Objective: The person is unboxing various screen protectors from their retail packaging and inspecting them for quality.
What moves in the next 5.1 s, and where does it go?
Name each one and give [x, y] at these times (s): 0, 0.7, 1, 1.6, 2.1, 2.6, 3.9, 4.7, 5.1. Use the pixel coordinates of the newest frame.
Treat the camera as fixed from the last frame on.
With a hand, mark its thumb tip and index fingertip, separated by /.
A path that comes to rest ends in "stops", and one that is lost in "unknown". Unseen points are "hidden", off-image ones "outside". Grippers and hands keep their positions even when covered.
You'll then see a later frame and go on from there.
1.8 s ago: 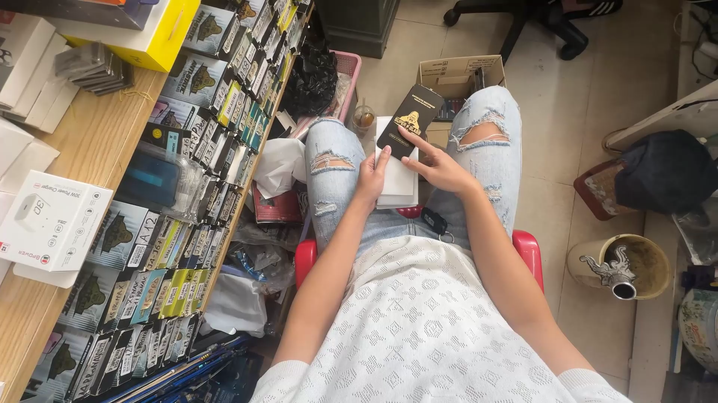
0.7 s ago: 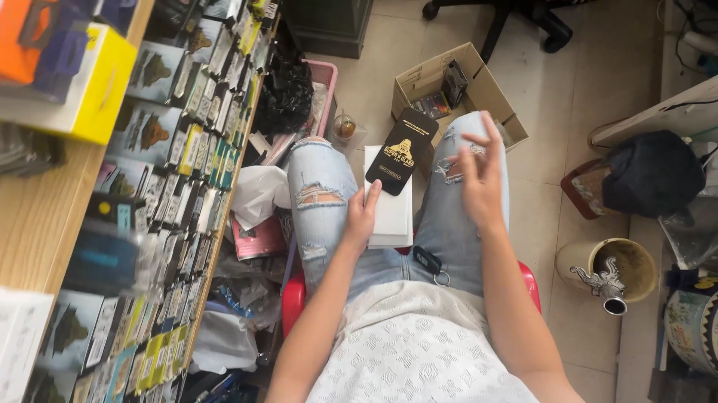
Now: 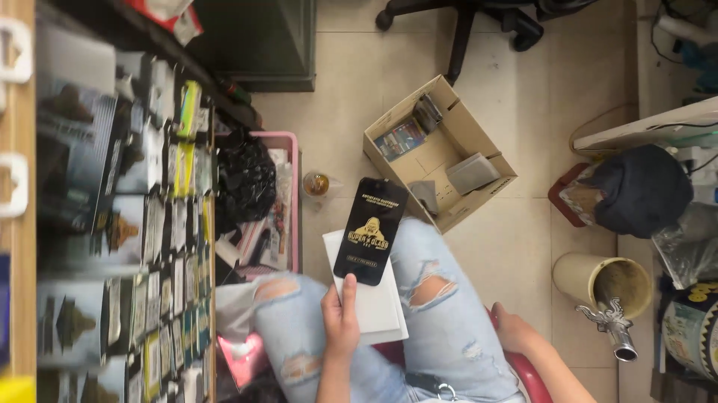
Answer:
black screen protector with gold logo: [370, 231] [347, 311] [354, 388] outside outside outside outside outside outside
translucent white sleeve: [371, 297] [369, 372] outside outside outside outside outside outside outside
stack of white protector sleeves: [369, 300] [368, 377] outside outside outside outside outside outside outside
open cardboard box: [439, 153] [439, 153] [439, 153] [452, 196] [475, 239] [488, 246] [513, 358] stops
red plastic chair: [522, 367] [522, 368] [529, 402] stops
left hand: [349, 282]/[362, 292] [345, 359]/[355, 345] outside outside outside outside outside outside outside
right hand: [483, 332]/[494, 326] [467, 325]/[469, 298] [459, 279]/[464, 258] [467, 267]/[470, 256] [496, 305]/[497, 293] [499, 291]/[495, 285] [486, 297]/[482, 276] outside outside

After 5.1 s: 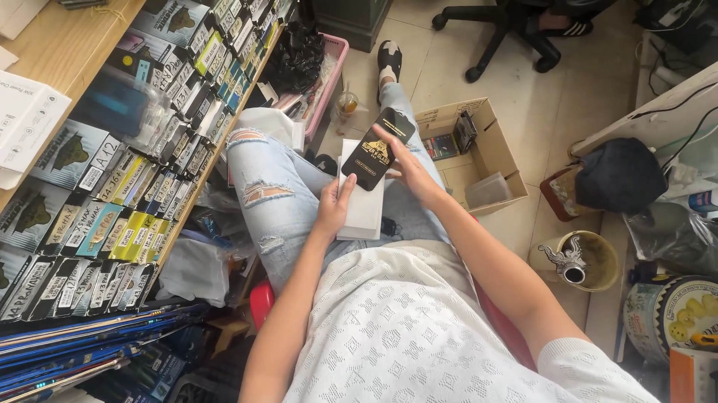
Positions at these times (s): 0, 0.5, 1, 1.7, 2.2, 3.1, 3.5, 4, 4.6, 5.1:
black screen protector with gold logo: [377, 149] [376, 150] [376, 150] [378, 151] [374, 146] [359, 139] [371, 145] [374, 147] [374, 148] [368, 145]
left hand: [357, 169]/[360, 192] [356, 169]/[359, 190] [351, 175]/[355, 193] [358, 170]/[360, 192] [350, 171]/[355, 190] [340, 167]/[347, 188] [347, 171]/[351, 192] stops
right hand: [393, 139]/[375, 124] [369, 168]/[358, 141] [367, 167]/[349, 158] [381, 150]/[382, 118] [373, 170]/[358, 153] [368, 190]/[354, 182] [396, 144]/[392, 118] [363, 190]/[350, 156] [387, 137]/[385, 111] [358, 184]/[344, 154]

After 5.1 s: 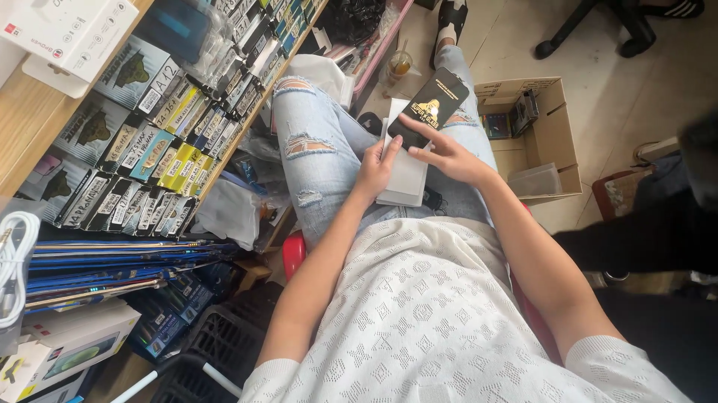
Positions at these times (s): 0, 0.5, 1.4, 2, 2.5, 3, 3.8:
black screen protector with gold logo: [427, 110] [430, 108] [434, 113] [424, 107] [423, 105] [439, 112] [465, 90]
stack of white protector sleeves: [405, 171] [407, 170] [407, 172] [403, 167] [404, 165] [408, 169] [400, 154]
left hand: [400, 136]/[401, 157] [401, 133]/[403, 154] [403, 135]/[403, 156] [398, 129]/[401, 150] [399, 129]/[403, 149] [418, 145]/[413, 160] [412, 138]/[414, 147]
right hand: [410, 150]/[401, 116] [418, 130]/[406, 115] [417, 144]/[403, 122] [424, 136]/[419, 103] [440, 120]/[439, 89] [444, 113]/[441, 113] [470, 100]/[469, 95]

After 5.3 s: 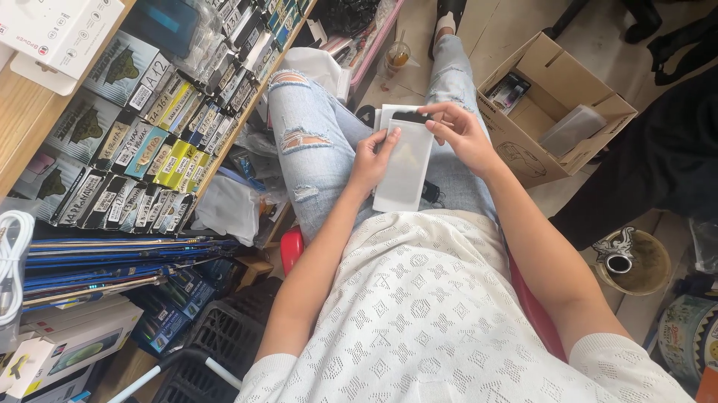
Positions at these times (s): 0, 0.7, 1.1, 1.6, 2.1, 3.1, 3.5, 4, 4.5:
black screen protector with gold logo: [405, 157] [401, 132] [413, 104] outside outside outside [519, 27] [521, 87] [517, 95]
translucent white sleeve: [403, 166] [401, 133] [413, 105] outside outside outside [519, 27] [521, 87] [517, 95]
stack of white protector sleeves: [395, 148] [396, 125] [407, 100] outside outside outside outside outside outside
open cardboard box: [553, 109] [553, 109] [553, 109] [553, 109] [553, 104] [491, 19] stops
left hand: [399, 132]/[403, 137] [397, 109]/[396, 122] [405, 94]/[410, 112] outside/[397, 9] outside outside outside outside outside
right hand: [426, 125]/[419, 109] [586, 191]/[570, 172] outside/[638, 33] [520, 20]/[523, 17] [502, 125]/[506, 118] outside [547, 51]/[550, 50] [526, 114]/[532, 111] [541, 118]/[543, 108]

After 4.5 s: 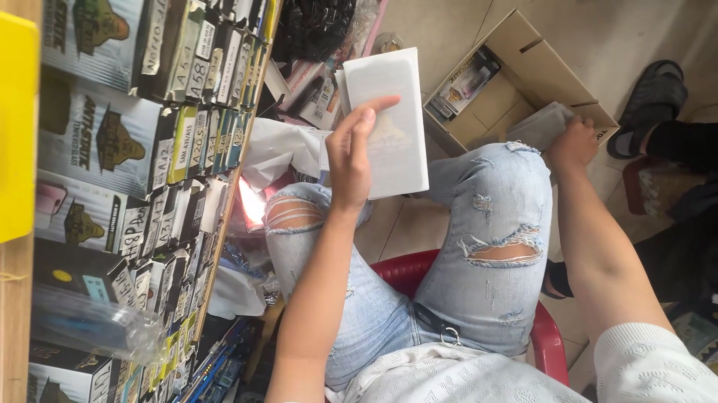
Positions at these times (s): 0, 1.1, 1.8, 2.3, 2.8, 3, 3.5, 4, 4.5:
stack of white protector sleeves: [384, 124] [359, 133] [371, 145] [372, 145] [355, 148] [357, 145] [358, 169] [352, 163] [364, 164]
black screen protector with gold logo: [386, 124] [368, 126] [375, 130] [389, 91] [448, 30] [409, 52] [371, 78] [349, 67] [376, 76]
left hand: [366, 114]/[398, 103] [345, 118]/[320, 87] [364, 120]/[376, 140] [371, 127]/[375, 154] [346, 129]/[353, 155] [344, 127]/[357, 150] [342, 136]/[343, 163] [323, 122]/[345, 123] [345, 128]/[358, 151]
right hand: [567, 142]/[571, 127] [373, 45]/[369, 24] [376, 66]/[377, 75] [407, 39]/[409, 52] outside outside/[431, 8] [383, 56]/outside [336, 142]/[311, 122] [392, 60]/outside

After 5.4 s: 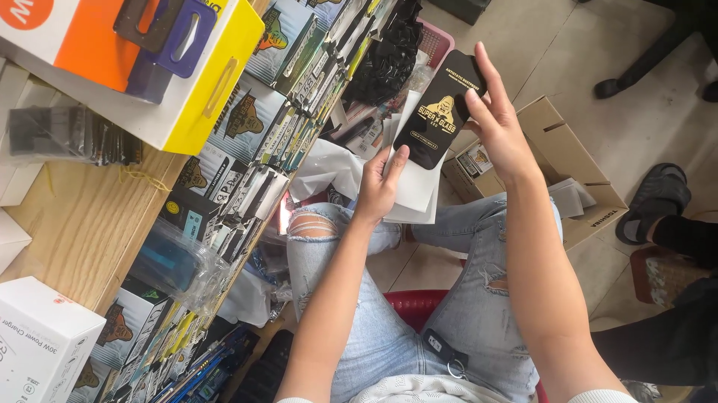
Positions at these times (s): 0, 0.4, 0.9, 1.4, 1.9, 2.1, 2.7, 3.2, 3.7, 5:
black screen protector with gold logo: [440, 110] [422, 101] [424, 97] [444, 113] [419, 101] [423, 103] [445, 113] [433, 104] [452, 117] [455, 114]
left hand: [405, 150]/[400, 174] [385, 142]/[398, 154] [389, 142]/[398, 158] [408, 143]/[413, 171] [386, 141]/[401, 151] [389, 143]/[403, 153] [412, 137]/[419, 165] [397, 138]/[410, 152] [417, 141]/[423, 167] [419, 138]/[427, 166]
right hand: [469, 91]/[478, 47] [412, 162]/[393, 130] [419, 157]/[401, 150] [453, 115]/[473, 52] [419, 180]/[398, 160] [420, 167]/[402, 156] [460, 101]/[491, 37] [420, 161]/[397, 137] [476, 88]/[494, 39] [455, 100]/[474, 47]

